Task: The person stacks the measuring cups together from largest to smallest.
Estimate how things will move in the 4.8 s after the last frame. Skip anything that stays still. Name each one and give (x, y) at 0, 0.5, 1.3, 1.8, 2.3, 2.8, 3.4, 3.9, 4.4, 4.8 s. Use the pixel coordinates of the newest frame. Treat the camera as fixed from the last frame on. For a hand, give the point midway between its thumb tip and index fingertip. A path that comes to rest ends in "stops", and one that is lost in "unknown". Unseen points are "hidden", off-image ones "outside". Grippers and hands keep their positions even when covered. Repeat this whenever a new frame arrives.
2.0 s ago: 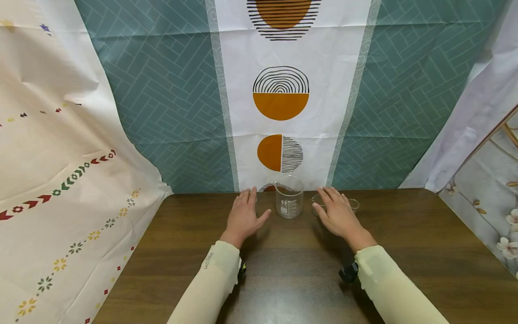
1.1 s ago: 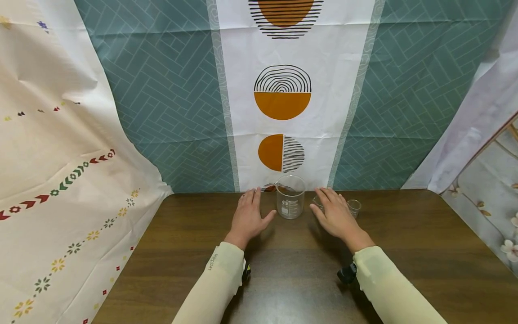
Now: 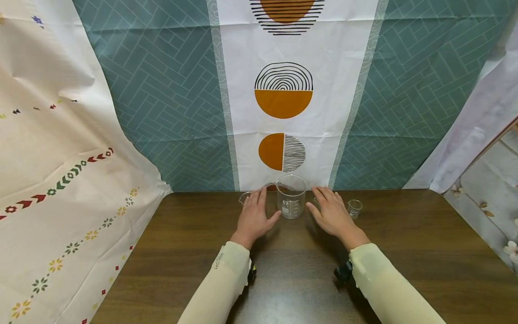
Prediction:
left hand: (269, 199) (272, 199) (276, 198) (277, 196) (278, 195) (278, 195) stops

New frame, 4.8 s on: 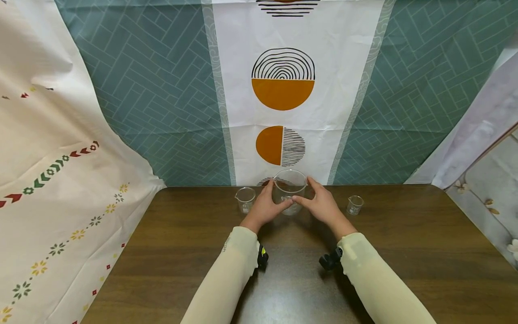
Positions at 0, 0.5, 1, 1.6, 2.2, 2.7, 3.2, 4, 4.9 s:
large glass beaker: (290, 193) (290, 192) (290, 192) (289, 193) (289, 194) (288, 195) (287, 198) (284, 202) (278, 210)
left hand: (280, 189) (280, 188) (282, 187) (284, 187) (282, 188) (283, 190) (281, 192) (278, 195) (270, 203)
right hand: (299, 186) (297, 186) (295, 186) (295, 186) (294, 187) (294, 189) (293, 192) (289, 195) (282, 202)

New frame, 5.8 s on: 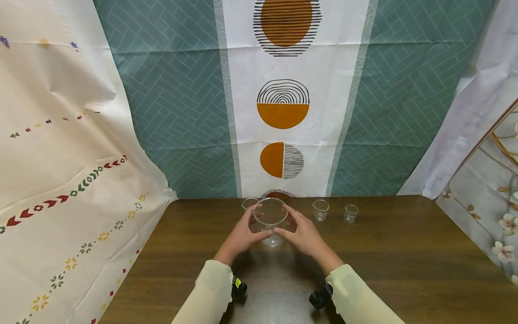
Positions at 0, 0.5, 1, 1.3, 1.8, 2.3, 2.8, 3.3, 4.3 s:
large glass beaker: (271, 222) (269, 226) (266, 233) (262, 236) (259, 240) stops
left hand: (264, 218) (261, 223) (259, 231) (255, 234) (251, 237) (249, 239) (251, 235) (255, 236) (256, 237)
right hand: (276, 217) (273, 223) (271, 229) (267, 232) (264, 235) stops

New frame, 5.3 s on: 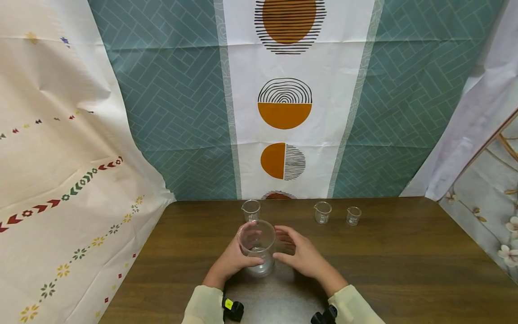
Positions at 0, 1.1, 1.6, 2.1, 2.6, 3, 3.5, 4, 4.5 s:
right hand: (271, 241) (271, 229) (270, 226) (268, 223) (267, 221) (267, 219) (266, 216) (263, 214) (263, 211)

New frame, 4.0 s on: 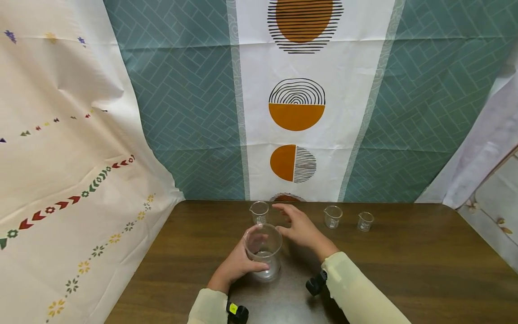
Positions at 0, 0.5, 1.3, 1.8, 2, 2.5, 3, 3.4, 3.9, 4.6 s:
right hand: (272, 217) (272, 214) (267, 213) (266, 211) (265, 211) (263, 211) (262, 209) (259, 209) (256, 209) (253, 209)

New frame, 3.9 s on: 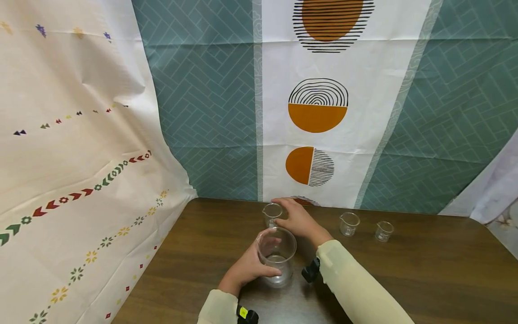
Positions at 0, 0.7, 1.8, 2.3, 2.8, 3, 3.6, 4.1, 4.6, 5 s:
medium glass beaker: (273, 216) (273, 216) (272, 217) (272, 217) (273, 217) (273, 217) (279, 217) (284, 217) stops

